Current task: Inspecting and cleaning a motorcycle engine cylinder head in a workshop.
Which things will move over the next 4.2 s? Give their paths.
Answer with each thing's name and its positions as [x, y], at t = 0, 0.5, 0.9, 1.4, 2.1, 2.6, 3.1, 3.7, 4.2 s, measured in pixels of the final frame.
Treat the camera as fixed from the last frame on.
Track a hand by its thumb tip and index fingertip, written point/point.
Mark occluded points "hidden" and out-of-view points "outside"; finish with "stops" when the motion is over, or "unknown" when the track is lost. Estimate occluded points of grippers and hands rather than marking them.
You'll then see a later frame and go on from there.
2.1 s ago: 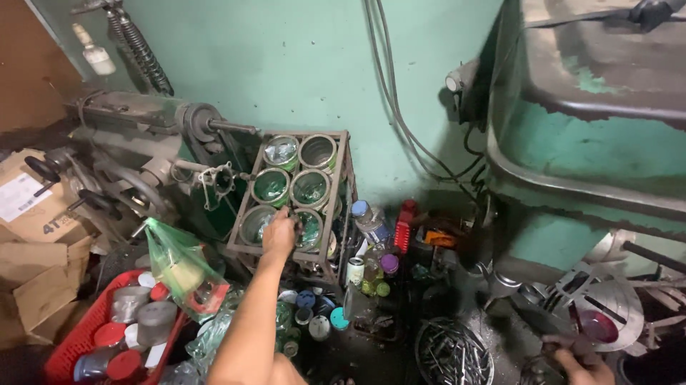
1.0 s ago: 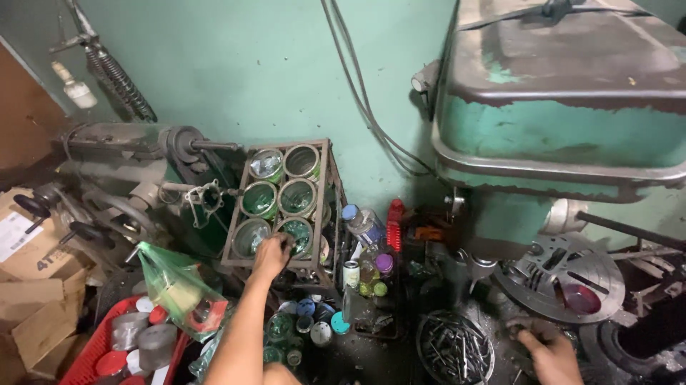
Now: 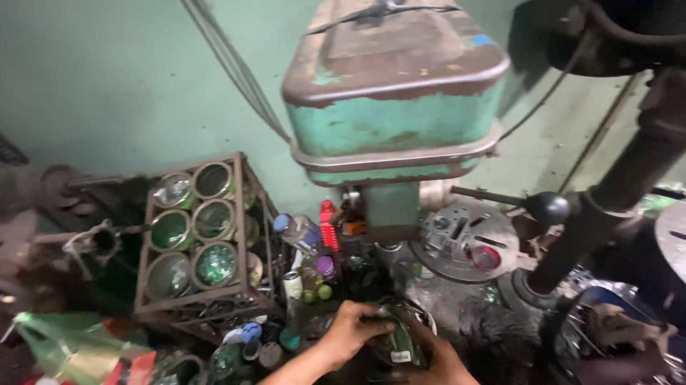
finned aluminium cylinder head: [448, 230] [448, 230] [448, 230] [448, 230] [448, 230] [453, 225] [459, 274] [434, 349] [421, 348]
valve in green plastic packet: [400, 338] [455, 357] [477, 358] [479, 365] [506, 328] [515, 315] [512, 335] outside [428, 384]
left hand: [391, 329]/[391, 325] [440, 345]/[445, 339] [458, 353]/[476, 346] [475, 361]/[475, 354] [471, 301]/[454, 263] [476, 246]/[419, 211] [473, 298]/[427, 254] [436, 377]/[400, 312] [406, 381]/[397, 325]
right hand: [399, 380]/[402, 316] outside/[451, 326] outside/[470, 329] [468, 383]/[473, 332] [508, 341]/[505, 315] [524, 332]/[518, 296] [528, 355]/[511, 320] outside outside/[424, 379]

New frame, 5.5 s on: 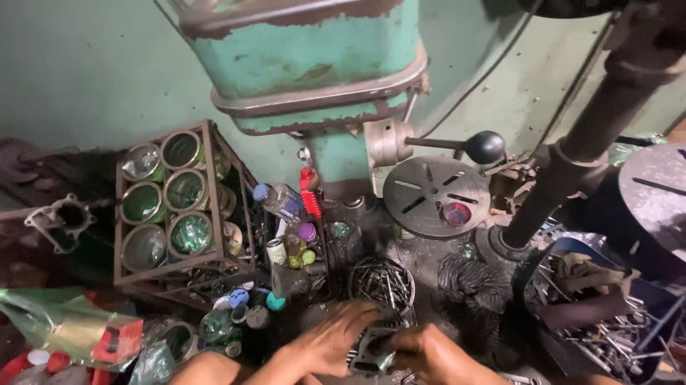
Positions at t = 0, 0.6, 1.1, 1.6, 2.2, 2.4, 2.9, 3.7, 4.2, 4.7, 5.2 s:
finned aluminium cylinder head: [375, 349] [385, 323] [393, 336] [386, 345] [388, 337] [378, 327] [383, 365] stops
valve in green plastic packet: [384, 360] [395, 321] [401, 330] [395, 341] [395, 322] [384, 312] hidden hidden hidden hidden hidden
small clear plastic packet: hidden hidden hidden hidden hidden hidden [434, 278] [440, 259] [434, 254] [277, 236] hidden
left hand: [356, 371]/[377, 309] [393, 337]/[371, 288] [391, 363]/[382, 299] [395, 373]/[381, 307] [390, 339]/[379, 298] [372, 316]/[372, 302] [385, 362]/[380, 336] [428, 275]/[421, 263] [417, 270]/[409, 264] [271, 241]/[262, 236] [213, 242]/[196, 243]
right hand: [394, 363]/[382, 349] [398, 329]/[395, 314] [403, 352]/[406, 314] [401, 365]/[396, 333] [398, 327]/[402, 323] [431, 280]/[424, 300] [442, 290]/[421, 265] [444, 272]/[455, 245] [458, 264]/[458, 256] [437, 280]/[435, 274] [421, 289]/[421, 275]

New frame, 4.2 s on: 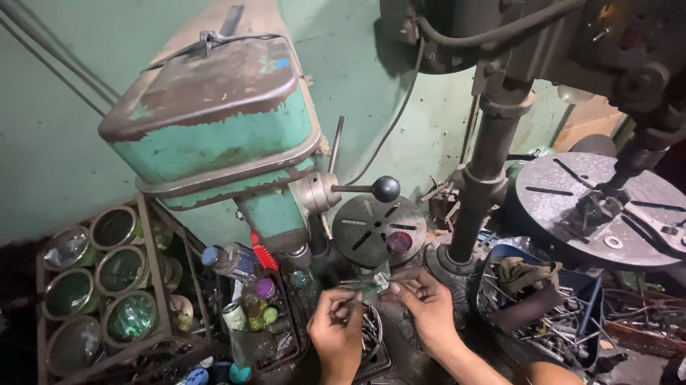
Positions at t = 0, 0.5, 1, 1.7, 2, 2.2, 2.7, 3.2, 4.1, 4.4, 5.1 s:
finned aluminium cylinder head: outside outside outside outside [365, 374] [361, 339] [373, 353] [370, 371] outside stops
valve in green plastic packet: hidden hidden hidden outside [372, 369] [375, 343] [384, 367] [382, 383] outside stops
small clear plastic packet: [374, 282] [224, 294] hidden hidden hidden hidden hidden hidden hidden hidden hidden
left hand: [361, 300]/[353, 296] [218, 300]/[208, 298] [157, 315]/[137, 320] outside [360, 373]/[351, 358] [357, 339]/[346, 311] outside/[355, 315] outside/[355, 334] [350, 384]/[344, 378] outside/[353, 366] outside/[358, 378]
right hand: [396, 287]/[395, 279] [387, 305]/[384, 301] [371, 318]/[370, 304] [381, 323]/[384, 312] [387, 339]/[388, 315] [376, 353]/[382, 300] outside/[390, 314] outside/[386, 332] outside/[363, 370] outside/[366, 367] outside/[365, 379]

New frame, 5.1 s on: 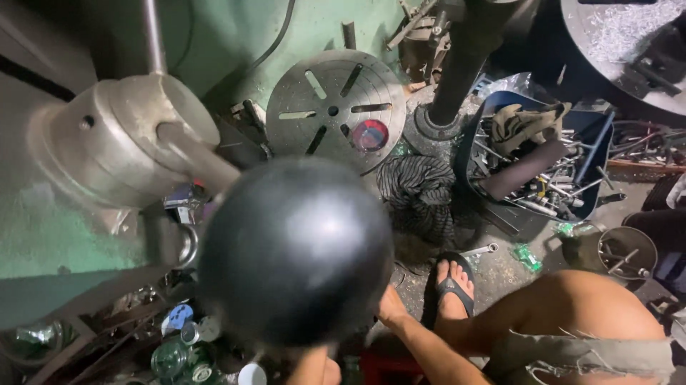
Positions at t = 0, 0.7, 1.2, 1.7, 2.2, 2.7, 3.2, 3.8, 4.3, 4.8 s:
finned aluminium cylinder head: [358, 306] [358, 308] [361, 306] [365, 307] [361, 303] [289, 307] [262, 323] [254, 334] [261, 339] [265, 352]
valve in green plastic packet: [360, 297] [360, 301] [366, 301] [371, 305] [370, 295] [338, 330] [301, 345] [299, 359] [307, 366] [311, 381]
left hand: [365, 311]/[355, 279] [361, 314]/[352, 278] [352, 295]/[345, 283] [361, 300]/[341, 286] [359, 298]/[337, 279] [314, 321]/[255, 277] [291, 341]/[220, 290] [294, 348]/[223, 299] [293, 360]/[236, 305] [297, 375]/[238, 316]
right hand: [363, 300]/[361, 285] [363, 313]/[362, 280] [363, 309]/[369, 281] [399, 288]/[398, 278] [391, 282]/[397, 289] [374, 290]/[363, 271] outside/[330, 384] [363, 381]/outside [368, 377]/[342, 378] outside/[326, 356]

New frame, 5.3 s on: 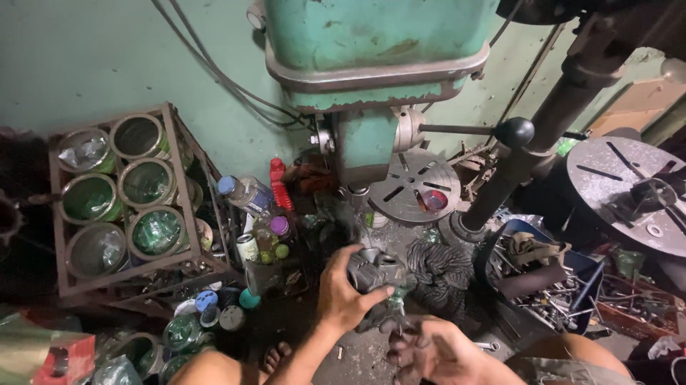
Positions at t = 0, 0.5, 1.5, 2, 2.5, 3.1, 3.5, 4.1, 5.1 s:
finned aluminium cylinder head: [377, 280] [380, 285] [354, 282] [379, 312] [376, 285] [366, 256] [365, 242] [362, 238] [364, 233]
left hand: [390, 289]/[361, 249] [397, 299]/[371, 261] [354, 269]/[340, 251] [372, 319]/[394, 276] [327, 143]/[319, 115] [318, 201]/[315, 208] [341, 224]/[356, 235] [335, 218]/[351, 226] [336, 212]/[351, 213]
right hand: [417, 337]/[387, 324] [406, 348]/[403, 326] [407, 334]/[410, 329] [380, 336]/[383, 327] [385, 294]/[375, 297] [371, 259]/[383, 243] [372, 248]/[387, 230] [373, 246]/[385, 230] [380, 241]/[384, 222]

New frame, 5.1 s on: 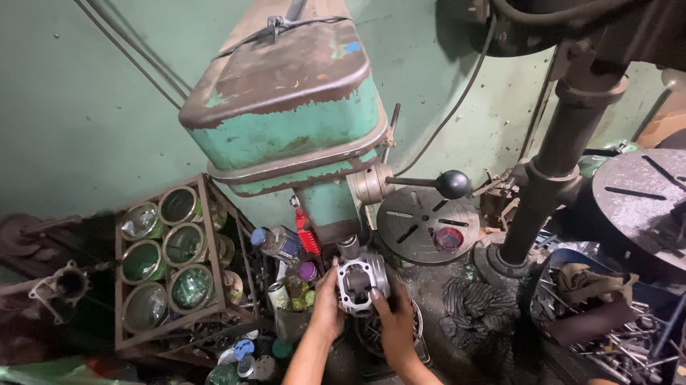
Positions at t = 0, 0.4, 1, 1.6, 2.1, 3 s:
finned aluminium cylinder head: [362, 283] [363, 282] [363, 286] [351, 334] [345, 368] hidden
valve in green plastic packet: hidden hidden hidden outside outside [402, 358]
left hand: [335, 264]/[352, 263] [336, 263]/[353, 262] [336, 267]/[353, 266] [343, 323]/[347, 315] [313, 372]/[333, 370] unknown
right hand: [375, 292]/[382, 271] [378, 294]/[386, 272] [375, 296]/[388, 273] [397, 348]/[410, 322] outside [401, 367]/[398, 354]

